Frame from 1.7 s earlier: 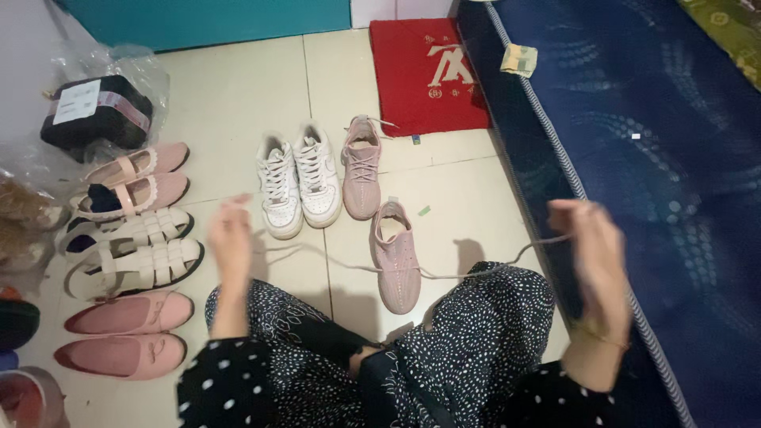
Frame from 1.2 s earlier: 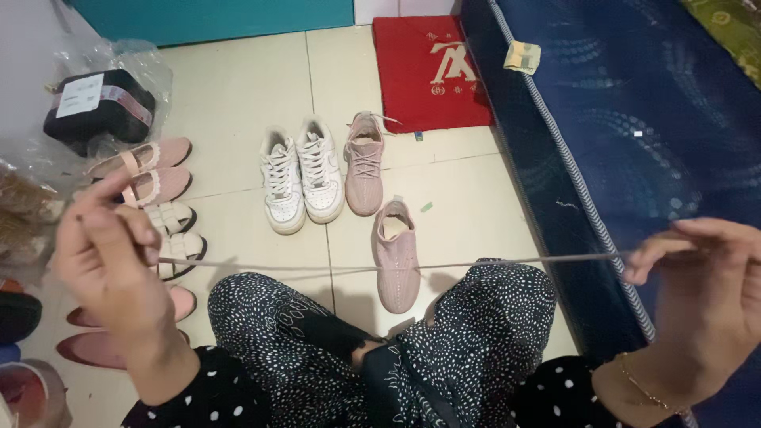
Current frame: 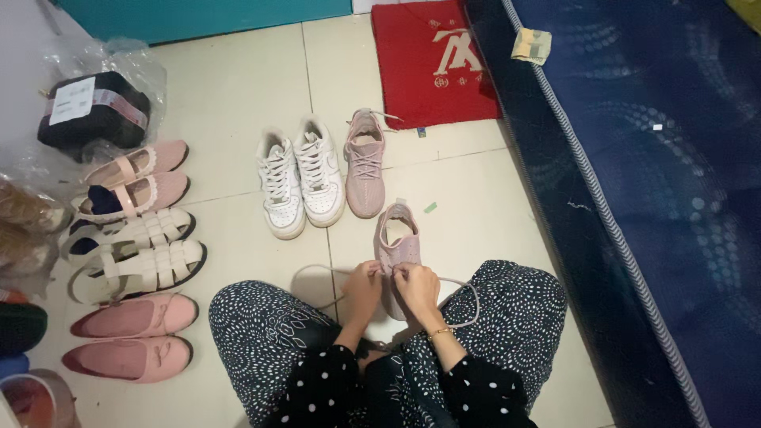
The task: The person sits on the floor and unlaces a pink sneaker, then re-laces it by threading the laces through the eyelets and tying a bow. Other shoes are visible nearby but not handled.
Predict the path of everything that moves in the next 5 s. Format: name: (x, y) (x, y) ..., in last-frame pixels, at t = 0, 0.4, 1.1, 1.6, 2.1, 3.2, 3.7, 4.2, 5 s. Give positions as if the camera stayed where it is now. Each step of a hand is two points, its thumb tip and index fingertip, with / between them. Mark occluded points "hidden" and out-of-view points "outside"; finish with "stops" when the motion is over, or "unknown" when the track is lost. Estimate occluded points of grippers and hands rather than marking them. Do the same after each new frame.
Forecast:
pink shoelace: (389, 272) (389, 273) (388, 272) (388, 269) (387, 270) (360, 280) (372, 286) (370, 263) (370, 263)
left hand: (379, 270)/(377, 263) (381, 271)/(378, 263) (382, 269)/(379, 265) (383, 271)/(380, 266) (383, 268)/(383, 268) (145, 187)/(164, 190) (232, 173)/(210, 157) (410, 250)/(410, 228) (423, 258)/(413, 249)
right hand: (396, 271)/(396, 268) (394, 269)/(396, 271) (394, 268)/(394, 270) (393, 267)/(392, 267) (394, 269)/(395, 269) (390, 286)/(417, 255) (399, 283)/(422, 257) (395, 293)/(430, 260) (393, 294)/(423, 264)

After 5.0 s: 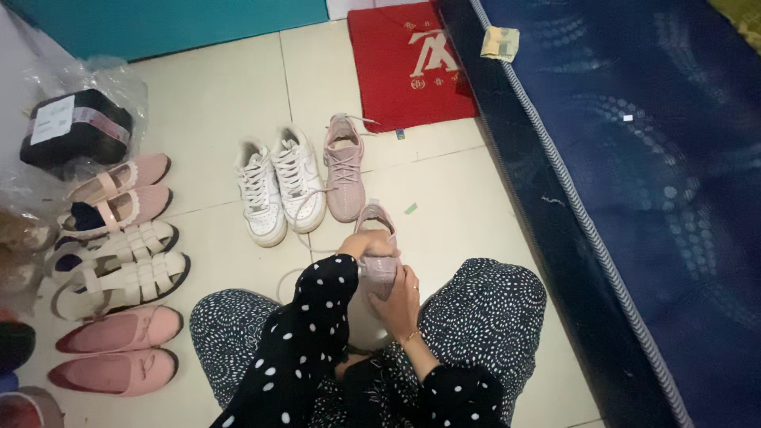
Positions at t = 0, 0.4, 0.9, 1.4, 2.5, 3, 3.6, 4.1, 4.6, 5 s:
pink shoelace: (313, 254) (313, 254) (323, 273) (317, 286) (342, 272) (358, 271) (361, 268) (387, 269) (403, 268) (352, 287)
left hand: (399, 258)/(391, 249) (345, 231)/(341, 228) (318, 251)/(319, 251) (375, 270)/(377, 267) (382, 272)/(377, 274) (382, 270)/(380, 270) (385, 273)/(380, 265) (386, 271)/(384, 268) (382, 271)/(388, 253) (355, 276)/(352, 267)
right hand: (370, 296)/(399, 264) (371, 295)/(399, 262) (367, 292)/(400, 264) (381, 276)/(394, 264) (396, 272)/(395, 267) (393, 273)/(393, 268) (396, 273)/(391, 275) (468, 255)/(462, 252) (672, 190)/(675, 185) (408, 265)/(410, 252)

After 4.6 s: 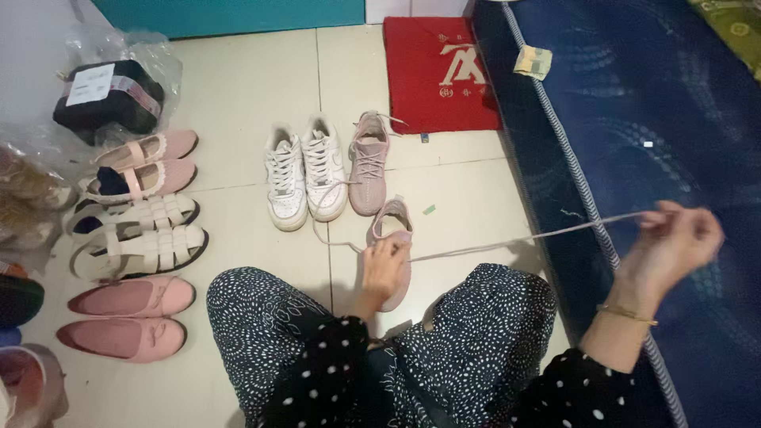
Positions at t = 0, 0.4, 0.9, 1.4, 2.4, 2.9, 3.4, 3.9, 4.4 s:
pink knit sneaker: (390, 253) (392, 256) (392, 256) (411, 254) (401, 255) (401, 255) (401, 250) stops
pink shoelace: (432, 256) (392, 260) (393, 262) (414, 257) (399, 260) (401, 261) (402, 261) (393, 258) (392, 258)
left hand: (401, 262)/(409, 245) (373, 265)/(371, 256) (369, 253)/(371, 252) (321, 197)/(332, 193) (219, 183)/(242, 177) (366, 251)/(372, 222) (388, 247)/(388, 242) (377, 250)/(377, 230) (380, 254)/(367, 234)
right hand: (693, 210)/(697, 206) (427, 259)/(429, 247) (420, 261)/(422, 257) (492, 211)/(498, 203) (584, 199)/(664, 167) (428, 253)/(424, 250) (400, 255)/(402, 256) (396, 256)/(400, 257) (393, 256)/(398, 259)

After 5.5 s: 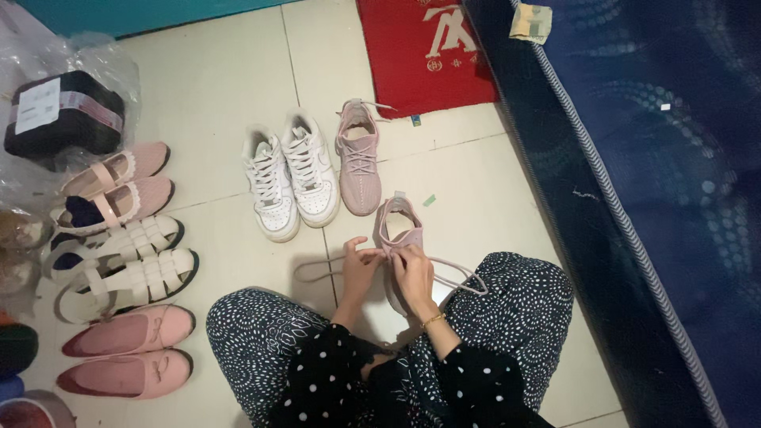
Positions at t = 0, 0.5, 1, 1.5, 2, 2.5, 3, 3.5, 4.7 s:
pink shoelace: (392, 257) (391, 256) (392, 257) (394, 261) (364, 254) (361, 254) (362, 254) (369, 257) (367, 268)
left hand: (381, 255)/(368, 241) (383, 256)/(385, 249) (382, 255)/(383, 253) (376, 255)/(373, 257) (251, 219)/(256, 217) (188, 208)/(189, 203) (188, 204)/(187, 197) (374, 271)/(371, 249) (248, 221)/(271, 214)
right hand: (394, 254)/(394, 252) (394, 251)/(393, 251) (390, 254)/(392, 250) (396, 277)/(440, 251) (396, 279)/(441, 249) (396, 279)/(424, 248) (395, 277)/(425, 251) (394, 277)/(428, 250) (385, 284)/(415, 262)

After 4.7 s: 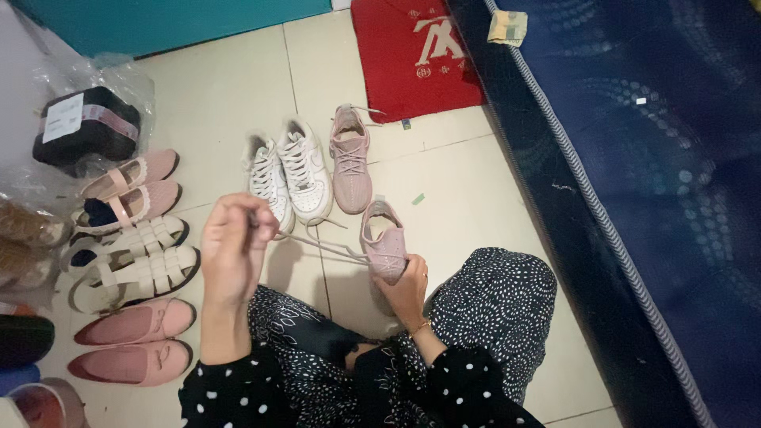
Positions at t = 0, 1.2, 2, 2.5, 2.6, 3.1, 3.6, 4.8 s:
pink knit sneaker: (383, 243) (382, 250) (382, 246) (380, 247) (381, 247) (384, 245) (387, 258) (387, 257)
pink shoelace: (344, 251) (374, 257) (385, 254) (387, 254) (387, 255) (393, 253) (414, 247) (394, 254)
left hand: (232, 205)/(253, 200) (388, 254)/(385, 255) (389, 250)/(389, 254) (389, 256)/(386, 252) (387, 256)/(386, 251) (398, 260)/(399, 243) (399, 263)/(398, 241) (390, 240)/(387, 229)
right hand: (376, 278)/(405, 256) (397, 259)/(403, 249) (401, 255)/(400, 249) (405, 253)/(400, 257) (403, 254)/(399, 256) (404, 255)/(403, 256) (630, 195)/(626, 194) (397, 291)/(409, 252)

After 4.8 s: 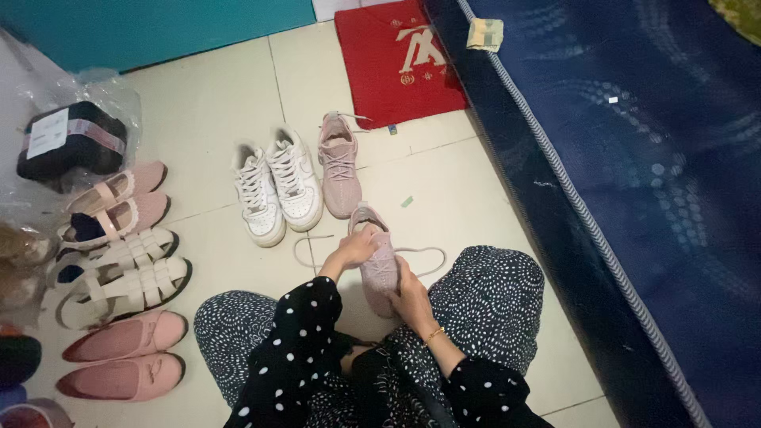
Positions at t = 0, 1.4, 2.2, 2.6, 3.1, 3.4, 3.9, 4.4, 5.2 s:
pink shoelace: (383, 258) (378, 259) (368, 264) (369, 260) stops
left hand: (379, 245)/(376, 235) (350, 274)/(343, 252) (233, 249)/(241, 246) (345, 268)/(343, 260) (359, 263)/(350, 254) (360, 260)/(355, 256) (364, 258)/(359, 252) stops
right hand: (388, 294)/(398, 256) (426, 264)/(423, 255) (548, 226)/(550, 218) (388, 273)/(387, 272) (360, 251)/(363, 250) (365, 244)/(364, 242) (368, 258)/(369, 255) (366, 259)/(369, 259) (369, 253)/(371, 249)

